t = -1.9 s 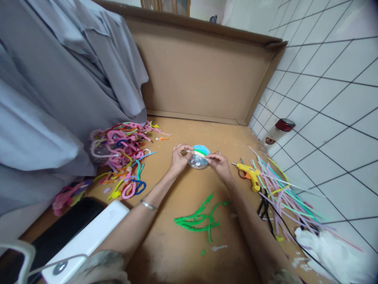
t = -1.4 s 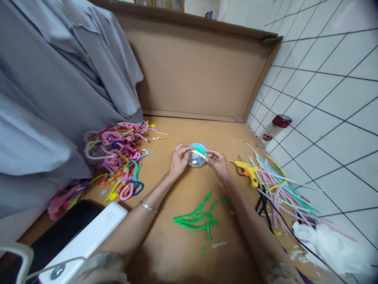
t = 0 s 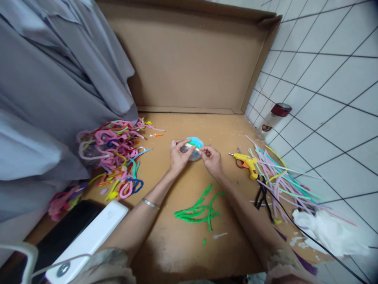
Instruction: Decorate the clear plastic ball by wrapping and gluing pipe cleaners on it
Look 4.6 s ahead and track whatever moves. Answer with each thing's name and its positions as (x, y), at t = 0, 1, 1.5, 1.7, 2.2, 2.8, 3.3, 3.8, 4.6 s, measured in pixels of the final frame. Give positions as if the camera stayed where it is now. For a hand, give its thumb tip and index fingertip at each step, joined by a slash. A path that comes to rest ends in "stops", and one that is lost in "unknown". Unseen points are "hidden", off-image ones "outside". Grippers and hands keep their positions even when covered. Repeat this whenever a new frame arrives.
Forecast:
left hand: (194, 147)/(191, 140) (192, 146)/(189, 140) (193, 146)/(190, 140) (194, 147)/(190, 140) (194, 147)/(191, 140) (195, 147)/(191, 141) (186, 144)/(184, 140) (189, 146)/(178, 135) (182, 145)/(173, 135)
right hand: (199, 152)/(199, 151) (200, 153)/(199, 154) (199, 152)/(198, 153) (199, 151)/(198, 153) (200, 153)/(200, 153) (200, 150)/(200, 153) (203, 150)/(203, 152) (204, 151)/(206, 152) (208, 154)/(209, 155)

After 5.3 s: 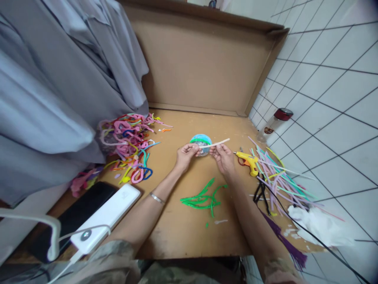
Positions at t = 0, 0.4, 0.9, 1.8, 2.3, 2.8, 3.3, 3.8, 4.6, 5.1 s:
cream pipe cleaner: (214, 144) (215, 146) (222, 143) (219, 139) (208, 141) (202, 154) (201, 156) (202, 152) (212, 156) (209, 157)
left hand: (199, 147)/(197, 148) (203, 154)/(200, 157) (203, 155)/(202, 157) (199, 152)/(194, 157) (193, 146)/(197, 145) (195, 148)/(198, 153) (201, 151)/(201, 159) (202, 150)/(203, 154) (211, 158)/(209, 160) (206, 160)/(205, 162)
right hand: (216, 144)/(216, 146) (211, 148)/(211, 151) (215, 151)/(215, 154) (231, 145)/(227, 147) (218, 150)/(217, 151) (214, 154)/(211, 157) (213, 155)/(211, 158) (212, 155)/(209, 161) (215, 153)/(216, 160) (223, 150)/(222, 156)

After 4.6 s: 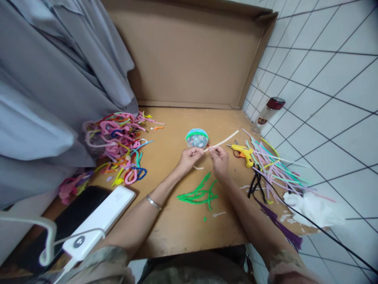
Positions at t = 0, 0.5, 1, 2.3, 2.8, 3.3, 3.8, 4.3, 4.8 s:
cream pipe cleaner: (206, 150) (203, 152) (194, 143) (185, 134) (187, 136) (186, 138) (188, 138) (190, 139) (192, 139)
left hand: (206, 153)/(204, 155) (200, 155)/(200, 157) (188, 147)/(187, 148) (181, 137)/(180, 141) (183, 139)/(182, 141) (185, 140)/(184, 142) (188, 139)/(187, 142) (189, 140)/(189, 142) (191, 140)/(191, 142)
right hand: (209, 147)/(210, 155) (217, 144)/(217, 150) (218, 142)/(220, 144) (209, 134)/(208, 136) (211, 136)/(209, 137) (209, 139)/(208, 140) (211, 139)/(210, 140) (212, 138)/(210, 135) (213, 138)/(210, 139)

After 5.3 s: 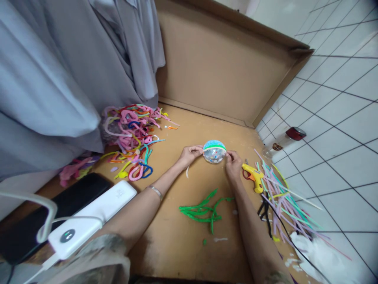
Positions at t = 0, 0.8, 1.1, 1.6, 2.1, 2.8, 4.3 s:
left hand: (205, 152)/(203, 152) (204, 151)/(199, 152) (202, 151)/(198, 151) (201, 150)/(197, 150) (200, 151)/(196, 150) (202, 150)/(196, 149) (203, 154)/(199, 154)

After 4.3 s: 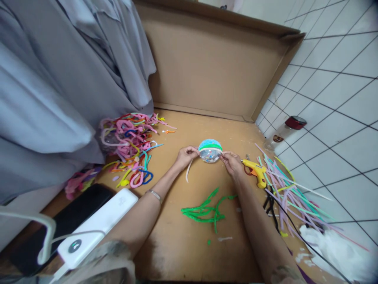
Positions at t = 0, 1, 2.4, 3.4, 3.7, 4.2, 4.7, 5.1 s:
right hand: (221, 154)/(225, 154) (217, 153)/(220, 154) (215, 154)/(216, 154) (216, 155)/(220, 154) (217, 156)/(218, 153) (216, 155)/(218, 153) (216, 154)/(219, 153) (215, 153)/(216, 152)

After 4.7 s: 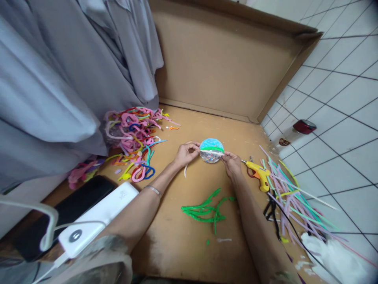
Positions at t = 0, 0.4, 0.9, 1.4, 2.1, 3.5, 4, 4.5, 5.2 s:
cream pipe cleaner: (202, 151) (199, 147) (199, 146) (196, 145) (196, 145) (201, 150) stops
clear plastic ball with blue and green stripes: (211, 151) (208, 149) (208, 148) (205, 148) (205, 147) (211, 149) stops
left hand: (202, 151)/(200, 153) (198, 150)/(194, 151) (199, 149)/(194, 149) (194, 150)/(190, 150) (193, 149)/(190, 149) (200, 150)/(199, 151) stops
right hand: (219, 154)/(223, 153) (218, 153)/(220, 152) (217, 153)/(219, 152) (214, 152)/(216, 150) (215, 152)/(215, 149) (220, 149)/(218, 151) stops

